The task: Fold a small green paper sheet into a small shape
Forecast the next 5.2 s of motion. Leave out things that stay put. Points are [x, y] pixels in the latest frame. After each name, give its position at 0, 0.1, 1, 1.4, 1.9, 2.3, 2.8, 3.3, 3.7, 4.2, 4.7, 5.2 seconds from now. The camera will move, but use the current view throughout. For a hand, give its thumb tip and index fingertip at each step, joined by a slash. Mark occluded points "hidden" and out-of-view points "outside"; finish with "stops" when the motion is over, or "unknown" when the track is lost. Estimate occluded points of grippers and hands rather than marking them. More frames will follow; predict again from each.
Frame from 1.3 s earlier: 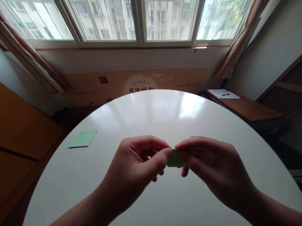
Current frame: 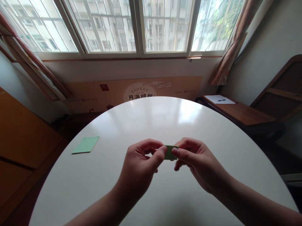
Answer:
small folded green paper: [170, 153] [170, 152] [168, 149] [168, 150] [167, 147] [169, 143] [166, 140] [166, 149] [166, 151] [167, 159] [168, 156] [168, 159]
right hand: [172, 151]/[174, 155] [172, 151]/[174, 154] [173, 148]/[170, 150] [170, 151]/[168, 155] [167, 154]/[165, 158] [174, 143]/[172, 147] [170, 149]/[168, 150] [171, 155]/[170, 159] [170, 155]/[169, 158] [172, 161]/[172, 165] [172, 159]/[172, 164] [169, 155]/[167, 156]

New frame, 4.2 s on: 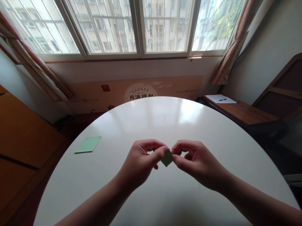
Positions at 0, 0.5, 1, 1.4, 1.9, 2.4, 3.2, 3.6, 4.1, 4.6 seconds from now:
small folded green paper: [167, 158] [168, 155] [168, 158] [171, 157] [172, 155] [170, 152] [168, 154] [172, 150] [175, 157] [175, 154]
left hand: [169, 149]/[171, 154] [169, 149]/[170, 154] [169, 151]/[169, 156] [169, 152]/[169, 157] [167, 150]/[167, 156] [167, 147]/[166, 153] [164, 152]/[166, 155] [164, 153]/[168, 154] [159, 167]/[173, 164] [173, 158]/[175, 156]
right hand: [172, 160]/[172, 163] [172, 157]/[172, 162] [169, 154]/[167, 155] [171, 150]/[171, 154] [172, 147]/[173, 153] [170, 147]/[171, 150] [168, 153]/[169, 153] [175, 154]/[174, 150] [184, 163]/[182, 168] [179, 150]/[183, 154]

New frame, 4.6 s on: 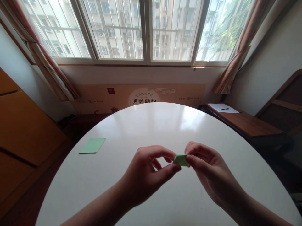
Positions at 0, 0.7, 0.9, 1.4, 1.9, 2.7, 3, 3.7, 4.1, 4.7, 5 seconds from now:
small folded green paper: [181, 161] [180, 157] [178, 157] [176, 160] [173, 153] [174, 162] [173, 161] [173, 164] [174, 166] [175, 170] [167, 156]
left hand: [180, 164]/[181, 162] [178, 161]/[179, 163] [174, 158]/[175, 161] [174, 159]/[174, 161] [171, 150]/[170, 154] [174, 156]/[174, 160] [173, 155]/[173, 160] [173, 158]/[174, 162] [173, 160]/[175, 164] [175, 160]/[176, 165] [168, 148]/[167, 153]
right hand: [185, 157]/[189, 161] [184, 151]/[185, 156] [182, 154]/[184, 159] [181, 156]/[185, 164] [176, 155]/[179, 159] [174, 158]/[176, 161] [175, 154]/[174, 160] [173, 157]/[174, 161] [172, 163]/[175, 165] [178, 166]/[179, 168] [178, 166]/[179, 166]

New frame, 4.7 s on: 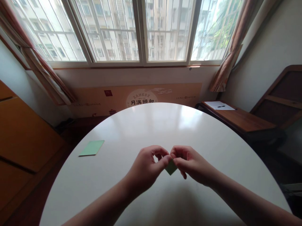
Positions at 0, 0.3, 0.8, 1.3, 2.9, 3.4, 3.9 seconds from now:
small folded green paper: [171, 166] [163, 154] [174, 153] [170, 167] [160, 153] stops
left hand: [170, 157]/[171, 162] [163, 146]/[163, 151] [169, 155]/[168, 158] [168, 160]/[169, 164] [158, 148]/[157, 151] stops
right hand: [173, 163]/[175, 164] [174, 162]/[174, 163] [172, 148]/[174, 151] [169, 162]/[171, 164] [196, 210]/outside unknown

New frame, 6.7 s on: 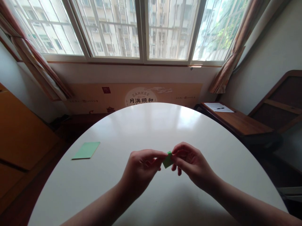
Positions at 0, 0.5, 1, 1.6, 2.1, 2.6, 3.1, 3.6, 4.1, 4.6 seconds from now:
left hand: [165, 159]/[169, 159] [164, 161]/[166, 160] [168, 157]/[167, 159] [169, 158]/[169, 168] [168, 162]/[169, 168] [166, 161]/[167, 165] [166, 160]/[167, 166] [167, 160]/[166, 169] [168, 162]/[168, 170] [169, 165]/[171, 174]
right hand: [171, 159]/[173, 156] [170, 161]/[172, 159] [170, 165]/[169, 164] [170, 163]/[169, 162] [171, 163]/[168, 159] [168, 163]/[168, 157] [168, 163]/[172, 162] [168, 169]/[168, 162] [167, 168]/[169, 166] [170, 162]/[171, 162]

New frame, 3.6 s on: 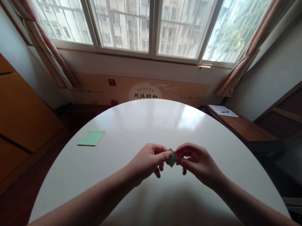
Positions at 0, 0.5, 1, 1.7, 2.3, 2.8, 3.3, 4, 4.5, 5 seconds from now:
small folded green paper: [171, 158] [172, 154] [173, 153] [175, 155] [175, 154] [174, 150] [176, 152] [173, 156] [174, 158] [174, 160]
left hand: [175, 154]/[172, 163] [176, 156]/[174, 164] [176, 159]/[177, 168] [179, 162]/[174, 171] [178, 160]/[175, 171] [179, 157]/[179, 168] [174, 152]/[174, 155] [176, 152]/[174, 158] [171, 148]/[172, 160] [173, 156]/[173, 162]
right hand: [175, 162]/[175, 157] [174, 162]/[176, 161] [177, 156]/[178, 156] [176, 161]/[180, 159] [178, 158]/[181, 155] [179, 155]/[178, 146] [179, 153]/[180, 149] [174, 153]/[172, 161] [175, 154]/[175, 162] [174, 156]/[176, 164]

